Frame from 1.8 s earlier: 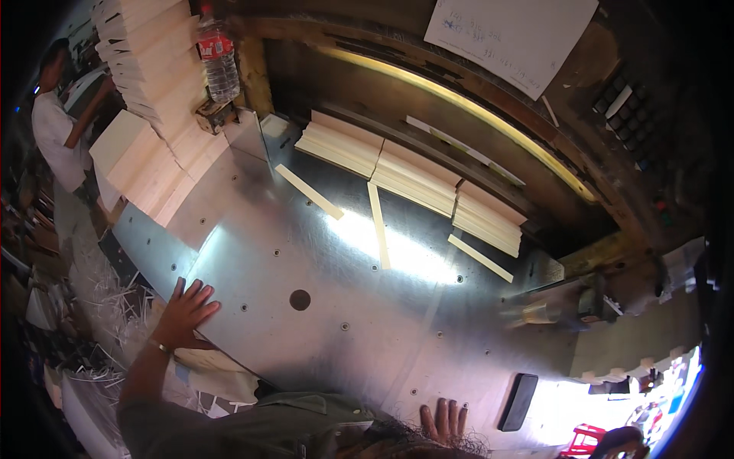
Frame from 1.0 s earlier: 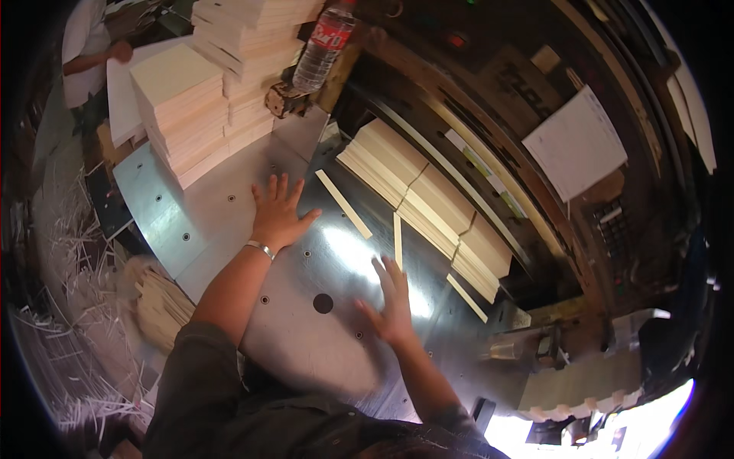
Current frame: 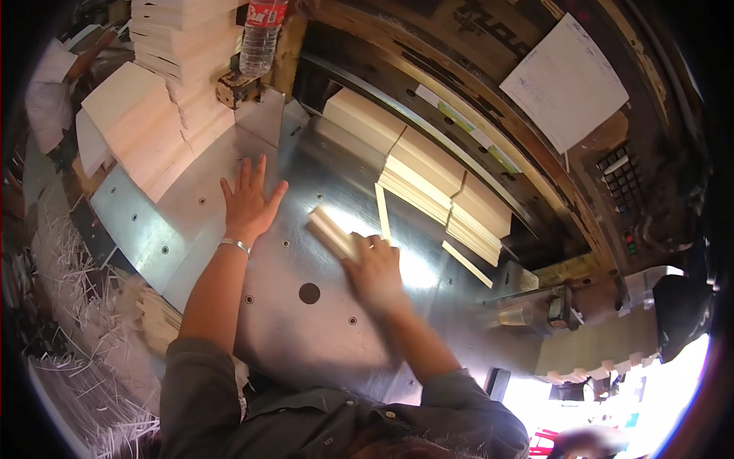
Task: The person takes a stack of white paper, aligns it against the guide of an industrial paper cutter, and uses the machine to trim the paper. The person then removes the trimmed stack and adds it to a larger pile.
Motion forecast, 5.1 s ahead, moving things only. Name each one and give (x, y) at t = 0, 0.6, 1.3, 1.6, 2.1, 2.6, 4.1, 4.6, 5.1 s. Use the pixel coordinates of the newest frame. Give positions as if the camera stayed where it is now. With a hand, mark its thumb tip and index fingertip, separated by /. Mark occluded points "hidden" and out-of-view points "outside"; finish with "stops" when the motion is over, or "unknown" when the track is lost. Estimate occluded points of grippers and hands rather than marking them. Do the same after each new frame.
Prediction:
bunch of cream paper offcut strips: (336, 236) (424, 323) (424, 323) (424, 323) (426, 320) (322, 329) hidden hidden hidden
bunch of cream paper offcut strips: (415, 193) (400, 197) (437, 285) (437, 285) (427, 290) (334, 298) hidden hidden hidden
bunch of cream paper offcut strips: (475, 238) (475, 238) (475, 238) (465, 235) (447, 268) (337, 291) hidden hidden hidden
right hand: (344, 259)/(357, 230) (391, 209)/(418, 184) (450, 289)/(472, 256) (466, 259)/(481, 228) (433, 309)/(465, 264) (333, 349)/(362, 285) (352, 330)/(367, 287) (496, 220)/(510, 232) (498, 217)/(496, 222)

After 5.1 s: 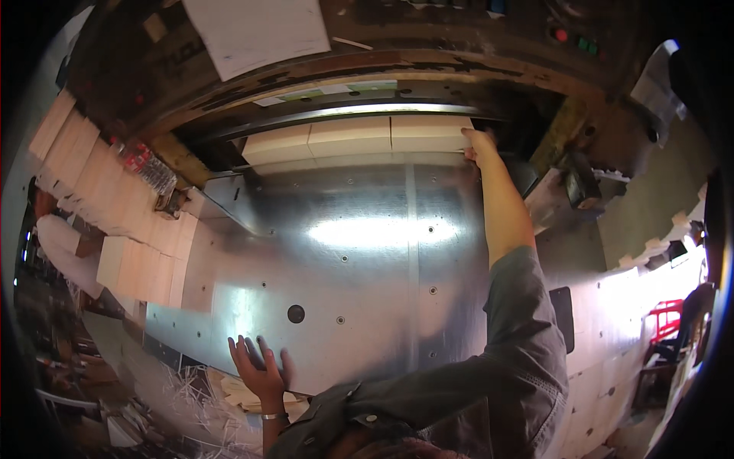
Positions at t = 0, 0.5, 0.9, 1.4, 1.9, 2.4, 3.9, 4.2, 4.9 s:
stack of cream paper sheets: (431, 134) (439, 185) (333, 317) (291, 376) (327, 351) (340, 359) (322, 291) (336, 304) (337, 286)
left hand: (266, 354)/(242, 338) (273, 353)/(237, 343) (255, 364)/(227, 368) (256, 386)/(237, 383) (292, 383)/(221, 319) (330, 384)/(319, 349) (347, 388)/(340, 380) (341, 387)/(339, 376) (328, 328)/(332, 322)
right hand: (463, 125)/(469, 130) (484, 198)/(483, 188) (379, 306)/(369, 281) (335, 359)/(318, 323) (386, 369)/(395, 324) (403, 380)/(402, 336) (370, 367)/(347, 339) (377, 308)/(353, 280) (455, 215)/(460, 186)

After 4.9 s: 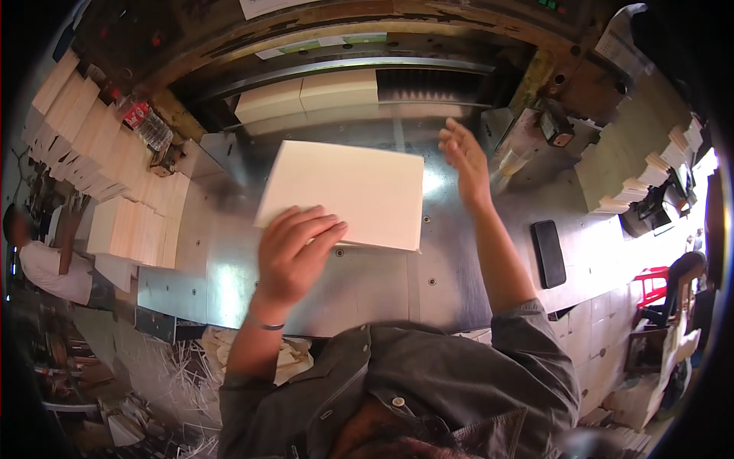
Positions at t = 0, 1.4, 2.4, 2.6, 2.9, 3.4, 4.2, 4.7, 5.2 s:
stack of cream paper sheets: (346, 195) (309, 288) (342, 279) (343, 272) (343, 273) (345, 274) (308, 260) (113, 209) (100, 201)
left hand: (336, 241)/(342, 230) (294, 334)/(255, 301) (326, 322)/(302, 291) (326, 317)/(302, 290) (324, 319)/(294, 285) (321, 319)/(290, 288) (233, 296)/(249, 285) (220, 271)/(201, 266) (224, 272)/(201, 267)
right hand: (447, 143)/(450, 124) (353, 279)/(342, 217) (377, 285)/(367, 266) (377, 288)/(368, 273) (376, 289)/(369, 273) (378, 287)/(369, 273) (365, 261)/(348, 254) (134, 199)/(134, 205) (100, 198)/(112, 198)

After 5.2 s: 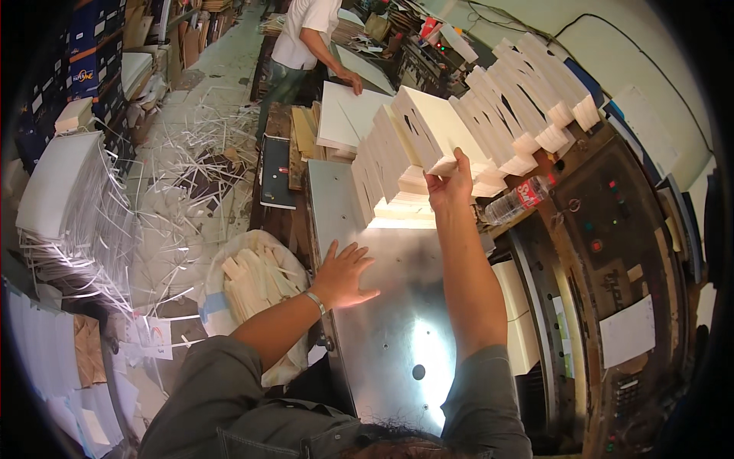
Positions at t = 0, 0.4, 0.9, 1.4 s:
stack of cream paper sheets: (438, 130) (429, 133) (430, 137) (420, 132)
left hand: (376, 292)/(371, 259) (374, 291)/(369, 260) (371, 290)/(368, 258) (359, 282)/(359, 253)
right hand: (458, 147)/(449, 154) (448, 148)/(441, 157) (459, 154)/(441, 159) (492, 314)/(487, 322)

